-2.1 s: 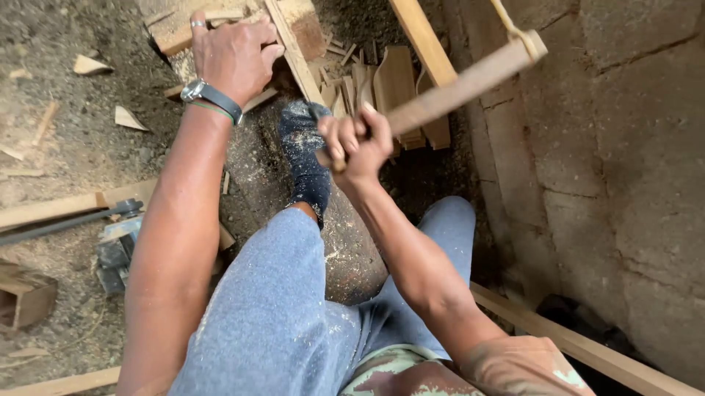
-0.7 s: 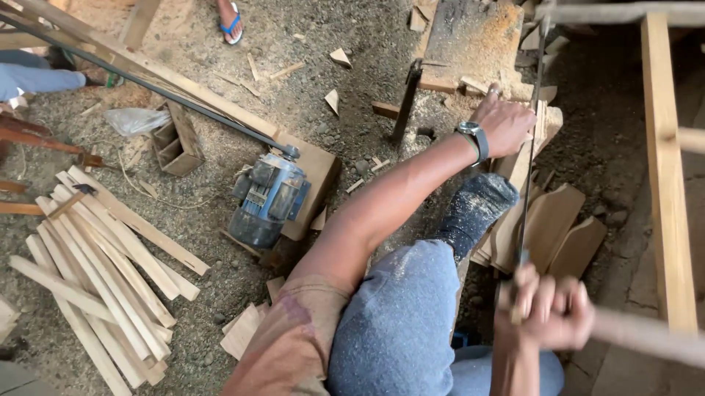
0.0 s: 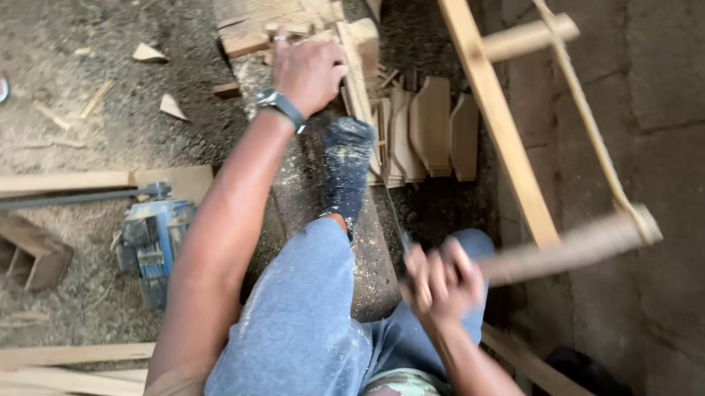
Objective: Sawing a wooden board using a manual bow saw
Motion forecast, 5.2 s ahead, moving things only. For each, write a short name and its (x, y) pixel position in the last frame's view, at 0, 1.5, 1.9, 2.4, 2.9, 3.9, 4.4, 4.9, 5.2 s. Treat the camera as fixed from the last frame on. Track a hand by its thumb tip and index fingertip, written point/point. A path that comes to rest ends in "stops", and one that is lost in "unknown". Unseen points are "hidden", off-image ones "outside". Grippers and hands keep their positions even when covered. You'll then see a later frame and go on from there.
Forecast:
wooden bow saw: (490, 99) (492, 107) (504, 111) (481, 70) (514, 148) (506, 129) (488, 66) (501, 128) (495, 84)
left hand: (345, 67)/(341, 70) (342, 68)/(334, 67) (341, 68)/(337, 62) (341, 68)/(336, 62) (343, 72)/(337, 62) (315, 72)/(338, 65) (314, 72)/(337, 62) (322, 76)/(335, 65) (324, 73)/(334, 67)
right hand: (457, 248)/(451, 288) (457, 254)/(449, 278) (440, 210)/(436, 237) (419, 155)/(413, 185) (476, 311)/(469, 335) (475, 296)/(466, 322) (420, 131)/(416, 165) (458, 251)/(451, 278) (417, 138)/(415, 167)

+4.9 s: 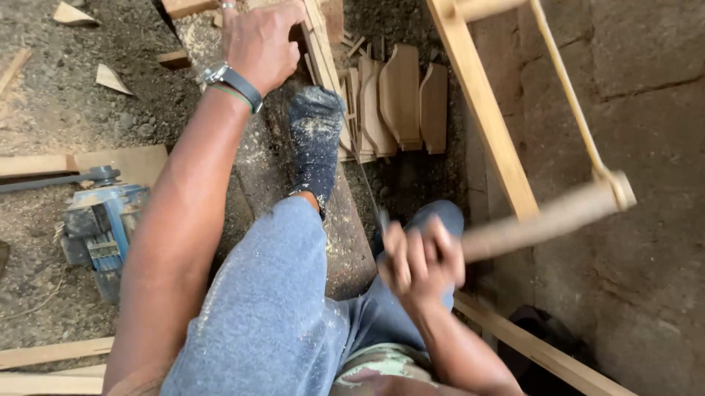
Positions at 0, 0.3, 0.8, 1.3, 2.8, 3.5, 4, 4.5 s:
wooden bow saw: (479, 99) (474, 51) (480, 95) (503, 133) (493, 131) (487, 107) (457, 37) (474, 95)
light wooden board with curved edge: (321, 44) (317, 41) (319, 38) (318, 40) (316, 45) (315, 45) (310, 34) (315, 41)
left hand: (285, 42)/(298, 29) (287, 38)/(298, 31) (293, 49)/(302, 21) (288, 49)/(299, 24) (287, 55)/(297, 21) (285, 52)/(296, 22) (284, 51)/(297, 23) (292, 55)/(301, 15)
right hand: (437, 227)/(430, 254) (393, 111)/(392, 142) (426, 198)/(420, 223) (451, 268)/(449, 293) (445, 263)/(444, 288) (433, 226)/(432, 253) (382, 89)/(379, 126) (434, 235)/(429, 257)

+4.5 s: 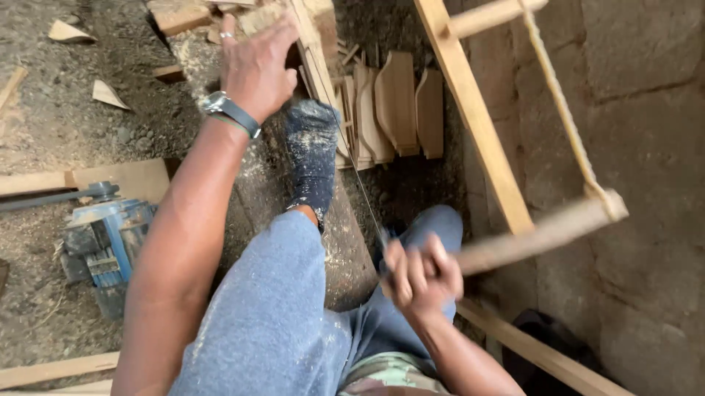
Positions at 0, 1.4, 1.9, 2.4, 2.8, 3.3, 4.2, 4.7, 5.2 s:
wooden bow saw: (471, 105) (454, 51) (490, 125) (469, 82) (494, 127) (498, 137) (496, 150) (446, 55) (411, 87)
left hand: (289, 67)/(298, 28) (337, 86)/(295, 50) (335, 88)/(295, 49) (333, 90)/(300, 53) (334, 81)/(311, 82) (338, 82)/(276, 41) (330, 89)/(276, 42) (328, 78)/(276, 43) (338, 92)/(280, 44)
right hand: (436, 243)/(432, 265) (388, 111)/(386, 140) (454, 286)/(452, 309) (407, 165)/(401, 207) (465, 303)/(462, 317) (467, 314)/(465, 327) (450, 296)/(449, 326) (361, 95)/(363, 129) (401, 213)/(405, 245)

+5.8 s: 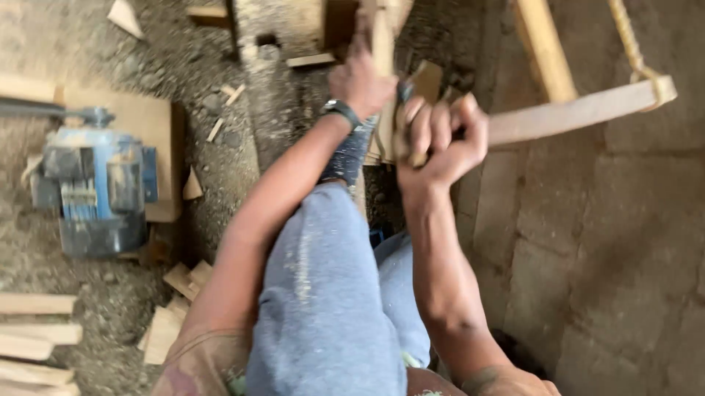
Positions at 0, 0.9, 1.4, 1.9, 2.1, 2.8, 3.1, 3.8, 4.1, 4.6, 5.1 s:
wooden bow saw: (546, 55) (586, 96) (564, 48) (577, 137) (557, 61) (564, 124) (569, 47) (531, 42) (581, 140) (566, 42) (543, 85)
left hand: (393, 72)/(363, 10) (385, 69)/(358, 4) (387, 64)/(355, 6) (388, 62)/(355, 12) (385, 58)/(357, 3) (390, 63)/(357, 16) (386, 52)/(359, 12) (387, 65)/(363, 19) (388, 60)/(361, 27) (386, 51)/(368, 24) (393, 63)/(365, 24)
right hand: (462, 101)/(458, 143) (485, 138)/(470, 180) (464, 65)/(446, 116) (493, 258)/(485, 281) (469, 104)/(457, 149) (500, 243)/(487, 269) (464, 50)/(445, 93) (456, 26)/(446, 64) (492, 252)/(483, 272) (461, 50)/(447, 94) (475, 166)/(466, 200)

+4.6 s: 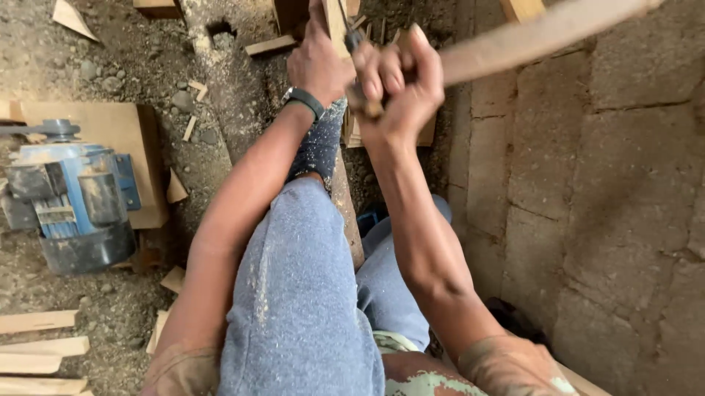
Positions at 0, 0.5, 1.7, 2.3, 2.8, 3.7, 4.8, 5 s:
wooden bow saw: (527, 20) (508, 68) (499, 62) (534, 109) (525, 37) outside (511, 56) (518, 85)
light wooden board with curved edge: (335, 24) (346, 28) (341, 19) (341, 24) (334, 10) outside (336, 0) (337, 4)
left hand: (349, 38)/(326, 10) (359, 49)/(323, 11) (352, 49)/outside (349, 48)/outside (356, 41)/outside (356, 50)/outside (348, 46)/outside (353, 46)/outside
right hand: (415, 39)/(407, 89) (446, 162)/(440, 197) (437, 153)/(429, 204) (476, 286)/(468, 309) (433, 97)/(423, 141) outside/(391, 27) (441, 152)/(428, 206) (470, 262)/(459, 292)

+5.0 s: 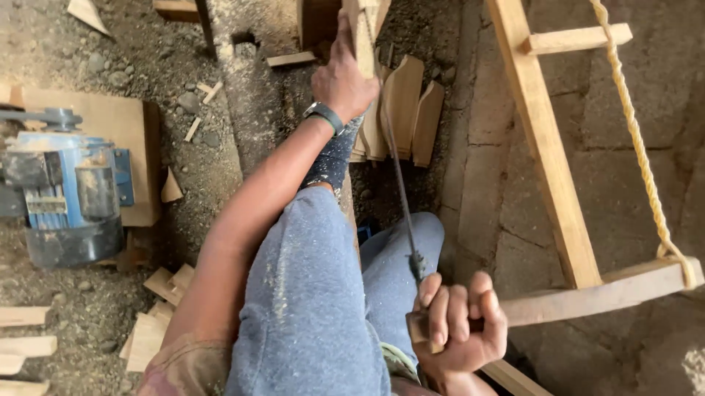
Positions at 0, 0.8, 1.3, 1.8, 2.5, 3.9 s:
wooden bow saw: (540, 126) (521, 115) (513, 4) (694, 58) (514, 298) (474, 246)
light wooden board with curved edge: (363, 33) (366, 25) outside (368, 7) (353, 61) (379, 23)
left hand: (373, 72)/(337, 13) (379, 71)/(337, 7) (373, 69)/(338, 2) (397, 68)/outside (352, 59)/(344, 62) (364, 23)/(355, 22)
right hand: (486, 285)/(473, 312) (468, 260)/(459, 291) (427, 78)/(420, 105) (552, 302)/(544, 303) (455, 374)/(469, 385) (466, 310)/(464, 319)

